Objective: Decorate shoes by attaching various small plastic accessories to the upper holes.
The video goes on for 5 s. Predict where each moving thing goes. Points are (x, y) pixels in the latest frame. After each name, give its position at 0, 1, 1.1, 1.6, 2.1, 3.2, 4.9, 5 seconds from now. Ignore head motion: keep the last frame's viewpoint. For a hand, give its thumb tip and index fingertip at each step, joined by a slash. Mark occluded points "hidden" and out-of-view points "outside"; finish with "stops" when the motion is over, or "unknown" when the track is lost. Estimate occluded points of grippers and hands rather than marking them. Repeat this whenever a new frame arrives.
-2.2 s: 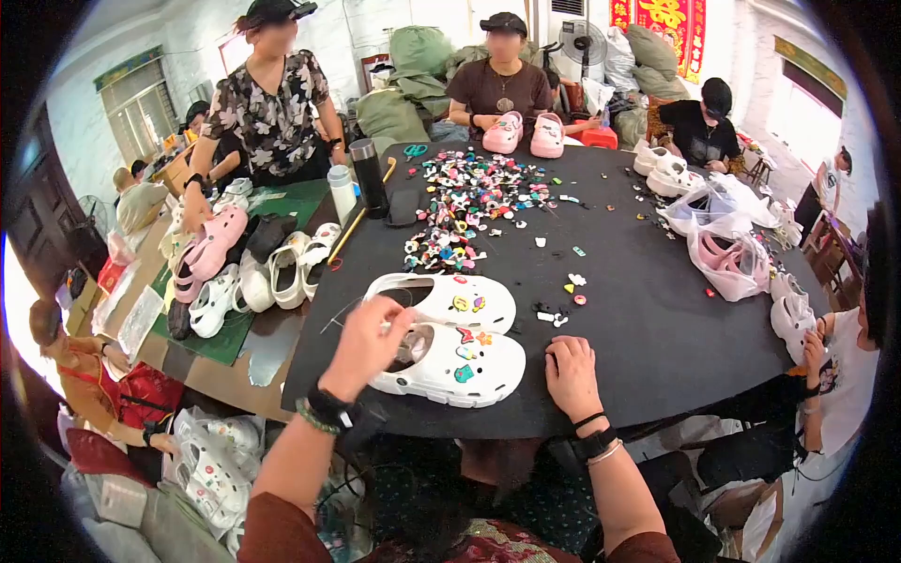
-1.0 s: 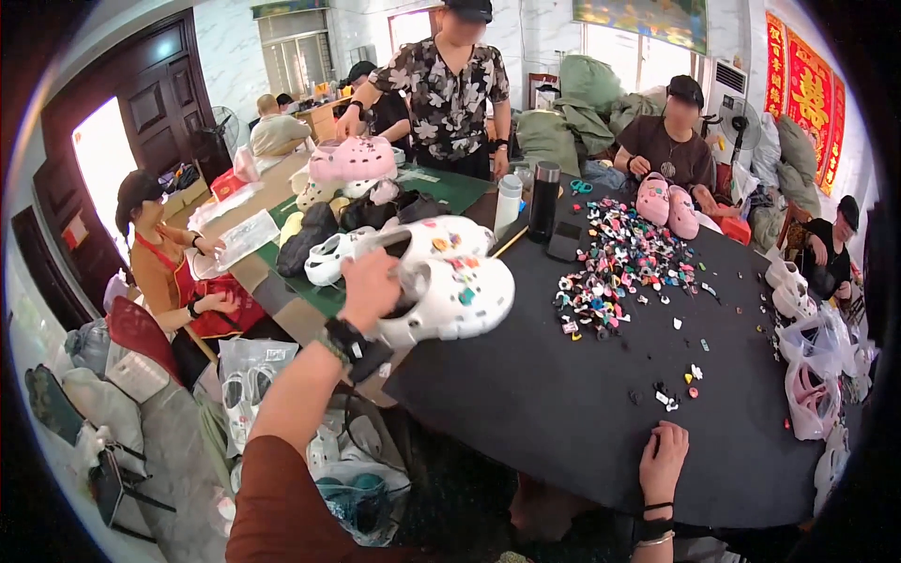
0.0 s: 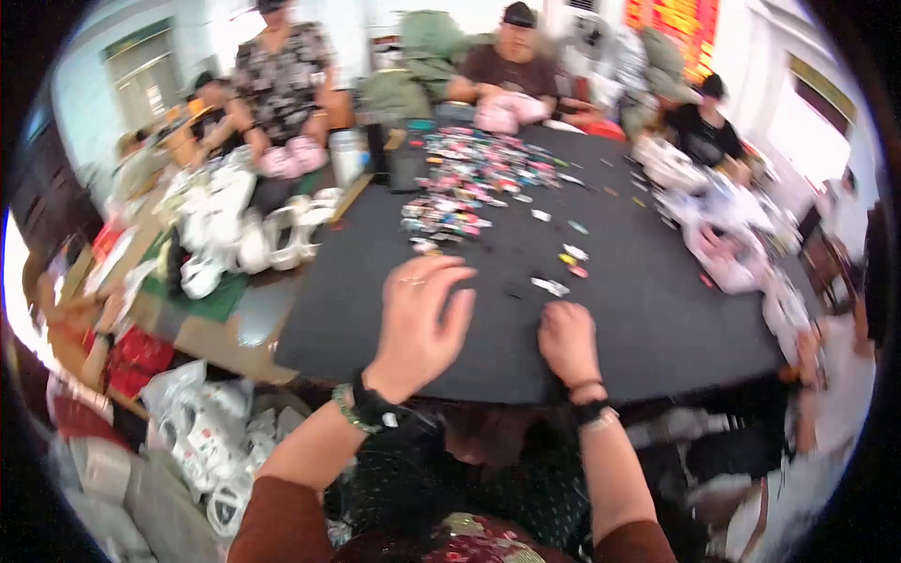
black bag with white trim: hidden (640, 555) (637, 556) (637, 557) (637, 552) (630, 547) (596, 445) (596, 445)
left hand: (467, 296)/(468, 271) (427, 301)/(425, 283) (429, 301)/(427, 284) (442, 313)/(439, 296) (446, 309)/(442, 295) (442, 312)/(438, 293) (456, 340)/(451, 319) (457, 341)/(451, 320)
right hand: (549, 323)/(551, 320) outside outside outside (657, 547)/(667, 549) (637, 536)/(640, 533) (567, 554)/(435, 534) (586, 545)/(438, 534)

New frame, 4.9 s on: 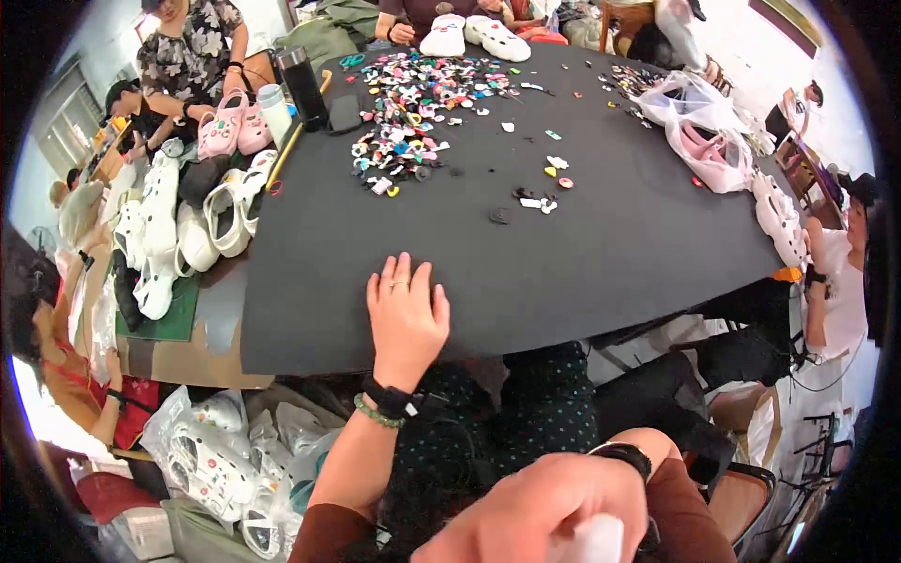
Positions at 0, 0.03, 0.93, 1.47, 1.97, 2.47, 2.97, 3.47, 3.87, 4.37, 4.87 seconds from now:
black bag with white trim: (690, 439) (690, 439) (690, 439) (690, 439) (690, 439) (690, 439) (690, 439) (690, 439) (650, 460) hidden hidden
white tissue: (591, 540) (585, 531) hidden hidden (365, 514) (441, 544) (493, 557) (697, 450) (668, 460) hidden hidden
left hand: (433, 289)/(420, 266) (434, 291)/(421, 267) (435, 288)/(422, 265) (440, 285)/(427, 262) (436, 288)/(421, 265) (443, 288)/(429, 266) (441, 290)/(426, 268) (419, 281)/(411, 259) (415, 299)/(417, 276) (234, 409)/(229, 400) outside/(416, 548)
right hand: outside (687, 555)/outside outside outside (405, 516)/(343, 456) outside (500, 539)/(501, 538) (708, 438)/(712, 432) (683, 456)/(683, 451) (628, 414)/(626, 410) (637, 441)/(637, 451)

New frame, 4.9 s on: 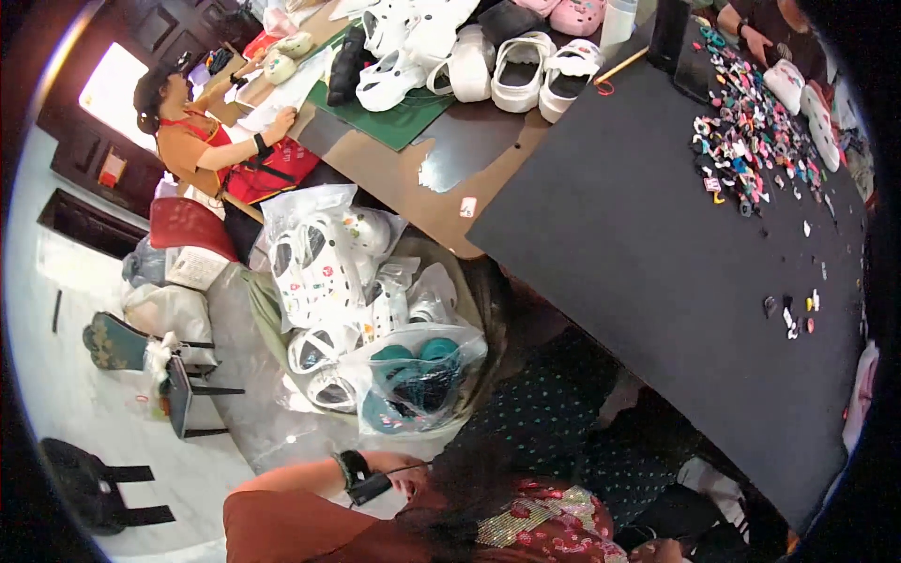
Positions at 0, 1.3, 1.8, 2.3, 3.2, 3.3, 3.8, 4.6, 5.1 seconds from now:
clear plastic slipper bag: (420, 380) (420, 380) (420, 380) (420, 380) (420, 380) (425, 375) (420, 378) hidden (771, 324)
teal clog with charms: (393, 383) (393, 383) (393, 383) (393, 383) (393, 383) (393, 383) (395, 376) (847, 381) (771, 264)
teal clog with charms: (438, 373) (438, 373) (438, 373) (438, 373) (438, 373) (438, 373) (438, 373) (790, 413) (788, 294)
left hand: (411, 477)/(425, 466) (369, 527)/(380, 517) (389, 501)/(403, 491) (407, 496)/(429, 491) (390, 337)/(384, 327) (396, 341)/(385, 319) (377, 340)/(375, 341) (756, 200)/(813, 206) (788, 370)/(816, 362)
right hand: (644, 546)/(633, 551) outside outside outside (608, 559)/(610, 557) (612, 554)/(614, 552) (647, 506)/(648, 506) (623, 483)/(632, 477) (659, 475)/(666, 459)

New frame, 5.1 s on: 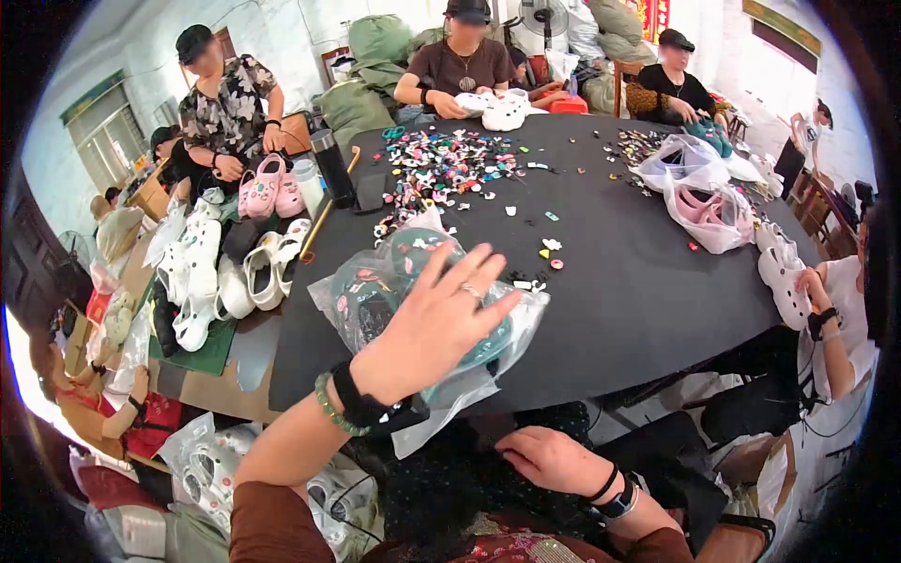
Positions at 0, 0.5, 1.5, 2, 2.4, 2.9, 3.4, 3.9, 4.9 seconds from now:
clear plastic slipper bag: (429, 324) (421, 312) (422, 337) (474, 378) (415, 388) (345, 389) (364, 392) (384, 430) (323, 364)
teal clog with charms: (377, 303) (374, 314) (393, 346) (454, 436) (463, 434) (488, 440) (498, 450) (483, 489) (439, 339)
teal clog with charms: (453, 289) (449, 293) (446, 292) (464, 341) (472, 339) (484, 343) (502, 347) (482, 397) (499, 294)
left hand: (484, 329)/(510, 298) (438, 403)/(428, 375) (448, 417)/(433, 394) (352, 362)/(358, 341) (287, 348)/(286, 352) (225, 358)/(226, 365) (235, 373)/(234, 374) (354, 402)/(369, 376) (334, 391)/(314, 371)
right hand: (508, 461)/(503, 448) (468, 420)/(456, 387) (446, 338)/(448, 310) (516, 414)/(509, 387) (530, 414)/(532, 392) (529, 416)/(538, 396) (549, 428)/(555, 410) (534, 456)/(530, 444) (474, 333)/(498, 318)

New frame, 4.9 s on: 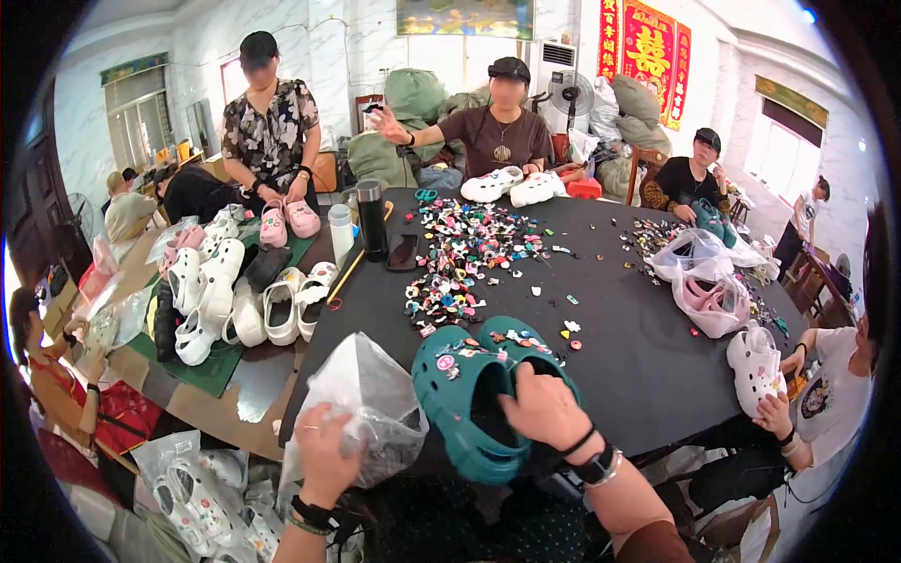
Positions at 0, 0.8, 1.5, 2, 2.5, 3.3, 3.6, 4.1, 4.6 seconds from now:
clear plastic slipper bag: (359, 411) (355, 409) (269, 381) (207, 248) (242, 264) stops
teal clog with charms: (465, 401) (426, 393) (426, 393) (426, 393) (426, 393) (434, 348) stops
teal clog with charms: (528, 366) (499, 394) (499, 394) (499, 394) (499, 394) (449, 419) (440, 420) stops
left hand: (354, 438)/(337, 416) (395, 489)/(354, 438) (244, 431)/(238, 414) (193, 275)/(177, 260) (415, 381)/(404, 365) (408, 393)/(405, 379) (393, 384)/(405, 341) (442, 399)/(428, 406) (454, 393)/(461, 399)
right hand: (504, 399)/(526, 387) (566, 372)/(565, 365) (568, 407)/(568, 396) (568, 408)/(569, 396) (565, 405)/(565, 395) (557, 405)/(559, 398) (560, 402)/(561, 395) (563, 402)/(563, 393) (511, 443)/(520, 420)

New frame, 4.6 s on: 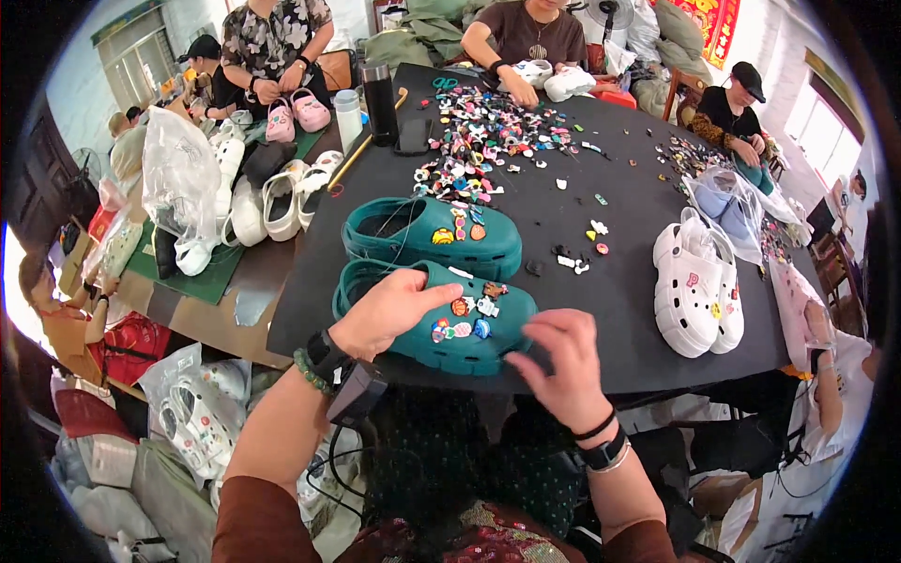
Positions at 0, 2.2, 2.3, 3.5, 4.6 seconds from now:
right hand: (518, 355)/(531, 328) (507, 332)/(514, 303) (501, 338)/(507, 309) (442, 320)/(456, 317) (431, 343)/(444, 316)

